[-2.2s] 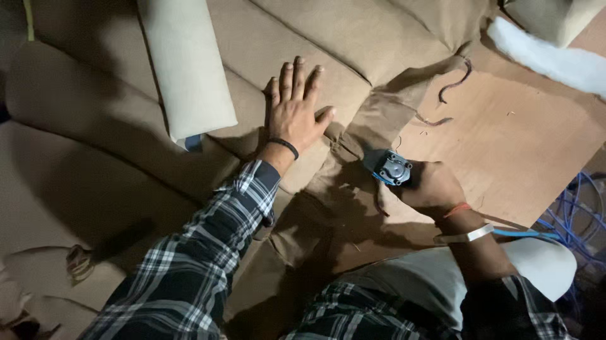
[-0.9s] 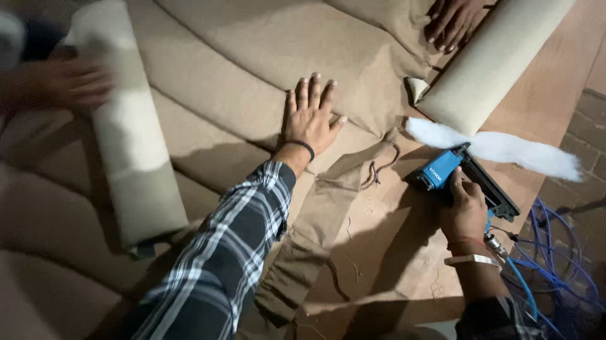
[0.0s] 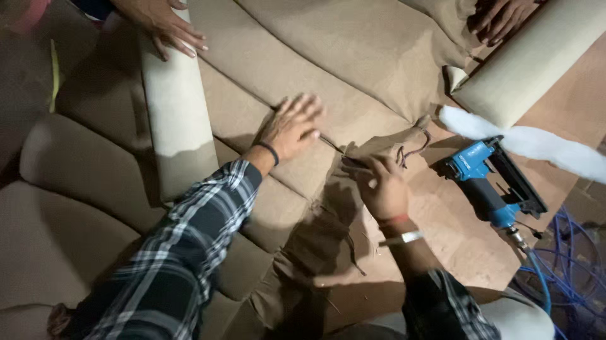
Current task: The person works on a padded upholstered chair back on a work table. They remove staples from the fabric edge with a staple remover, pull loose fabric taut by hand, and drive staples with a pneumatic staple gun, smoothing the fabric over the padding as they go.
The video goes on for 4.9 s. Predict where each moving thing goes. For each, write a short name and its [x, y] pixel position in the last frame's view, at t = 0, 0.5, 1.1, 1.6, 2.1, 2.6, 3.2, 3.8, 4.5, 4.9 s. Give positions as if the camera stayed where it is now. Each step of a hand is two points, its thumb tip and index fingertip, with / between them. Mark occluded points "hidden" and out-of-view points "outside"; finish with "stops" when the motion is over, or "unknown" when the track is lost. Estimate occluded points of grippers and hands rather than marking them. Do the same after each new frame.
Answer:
left hand: [315, 136]/[320, 121] [300, 122]/[306, 120] [266, 103]/[263, 102] [347, 104]/[346, 65] [362, 99]/[351, 61] [368, 107]/[365, 67] [355, 128]/[362, 90] [340, 154]/[355, 118] [343, 151]/[359, 117] [344, 154]/[361, 118]
right hand: [361, 177]/[364, 155] [314, 139]/[322, 107] [319, 137]/[327, 106] [317, 154]/[332, 122] [347, 136]/[383, 118] [348, 173]/[371, 146] [365, 213]/[373, 187] [360, 214]/[366, 186] [300, 236]/[316, 198] [346, 212]/[367, 188]

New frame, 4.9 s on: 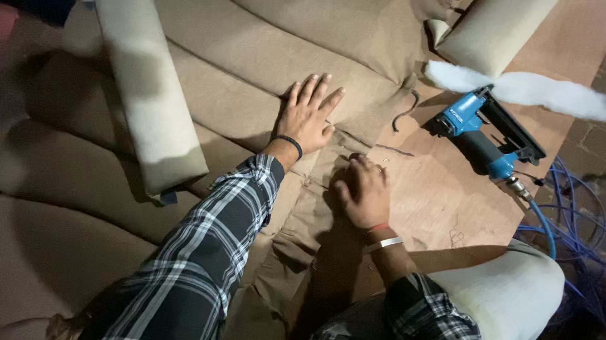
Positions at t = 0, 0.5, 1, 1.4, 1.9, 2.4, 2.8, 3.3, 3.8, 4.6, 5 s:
blue pneumatic staple gun: [483, 134] [483, 134] [483, 134] [483, 134] [483, 134] [457, 139] [405, 138] [408, 142] [431, 146] [402, 143] [401, 147]
left hand: [331, 127]/[344, 85] [341, 135]/[340, 127] [338, 146]/[358, 129] [357, 162]/[358, 126] [346, 139]/[344, 129] [353, 140]/[351, 127] [355, 140]/[356, 126] [358, 139]/[359, 126] [366, 173]/[371, 140] [365, 173]/[377, 147] [357, 170]/[368, 140]
right hand: [340, 186]/[358, 158] [370, 143]/[374, 136] [370, 144]/[374, 139] [376, 140]/[379, 131] [443, 161]/[454, 153] [442, 158]/[459, 138] [392, 153]/[424, 154] [394, 161]/[423, 159] [416, 161]/[440, 163] [389, 157]/[422, 162] [391, 165]/[419, 166]

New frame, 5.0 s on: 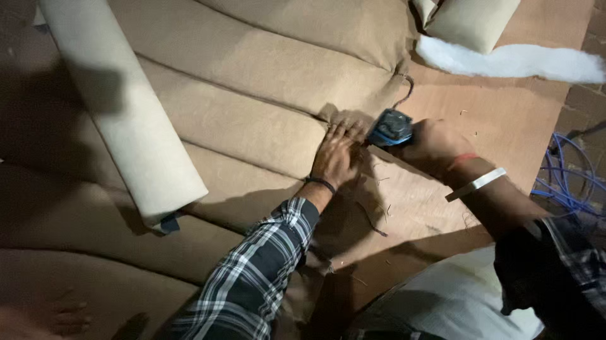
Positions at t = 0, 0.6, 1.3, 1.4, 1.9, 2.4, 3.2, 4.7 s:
blue pneumatic staple gun: [398, 132] [404, 142] [380, 153] [378, 158] [381, 169] [375, 185] [413, 174] [408, 207]
left hand: [353, 160]/[361, 127] [345, 157]/[346, 155] [332, 168]/[342, 157] [337, 175]/[345, 158] [331, 184]/[332, 179] [327, 188]/[337, 169] [356, 123]/[362, 106] [361, 122]/[361, 98]
right hand: [389, 151]/[416, 148] [394, 166]/[416, 158] [371, 168]/[397, 163] [366, 171]/[393, 169] [369, 183]/[393, 178] [367, 194]/[395, 194] [402, 188]/[421, 182] [397, 225]/[392, 191]

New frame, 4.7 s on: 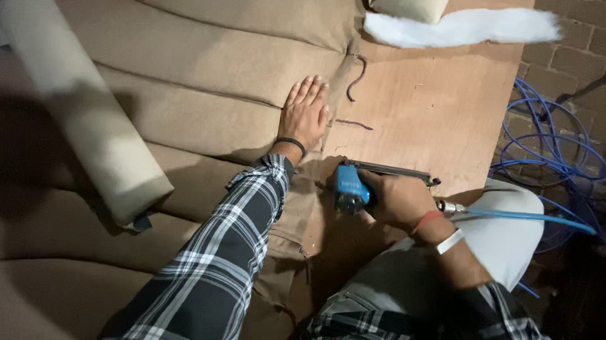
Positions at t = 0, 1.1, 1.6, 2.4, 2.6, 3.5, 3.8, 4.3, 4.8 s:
blue pneumatic staple gun: [371, 187] [434, 67] [433, 74] stops
white batting strip: [461, 26] [461, 26] [461, 26] [545, 36] hidden hidden hidden hidden hidden
left hand: [326, 107]/[324, 83] [330, 100]/[324, 81] [344, 80]/[336, 49] [346, 82]/[338, 50] [346, 81]/[338, 49] [334, 103]/[331, 92] [256, 74]/[225, 42] [265, 69]/[237, 34] [312, 63]/[285, 11]
right hand: [366, 206]/[359, 172] [425, 94]/[417, 64] [413, 96]/[427, 74] [527, 35]/[530, 21] [539, 31]/[544, 7] [274, 67]/[290, 45] [289, 60]/[296, 47] [292, 105]/[310, 74] [293, 108]/[312, 84]

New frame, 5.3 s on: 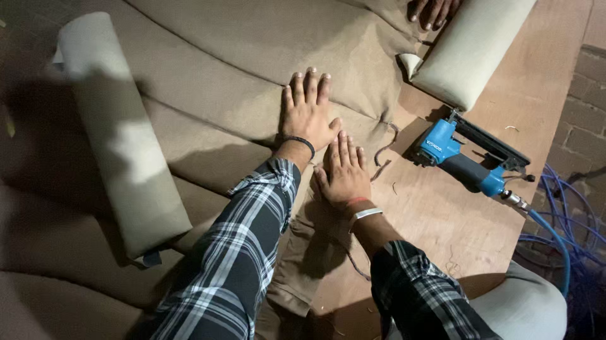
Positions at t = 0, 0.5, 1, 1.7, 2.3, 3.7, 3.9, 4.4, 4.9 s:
right hand: [316, 167]/[338, 136] [316, 169]/[335, 138] [315, 170]/[335, 139] [312, 173]/[332, 142] [313, 173]/[333, 143] [314, 176]/[333, 144] stops

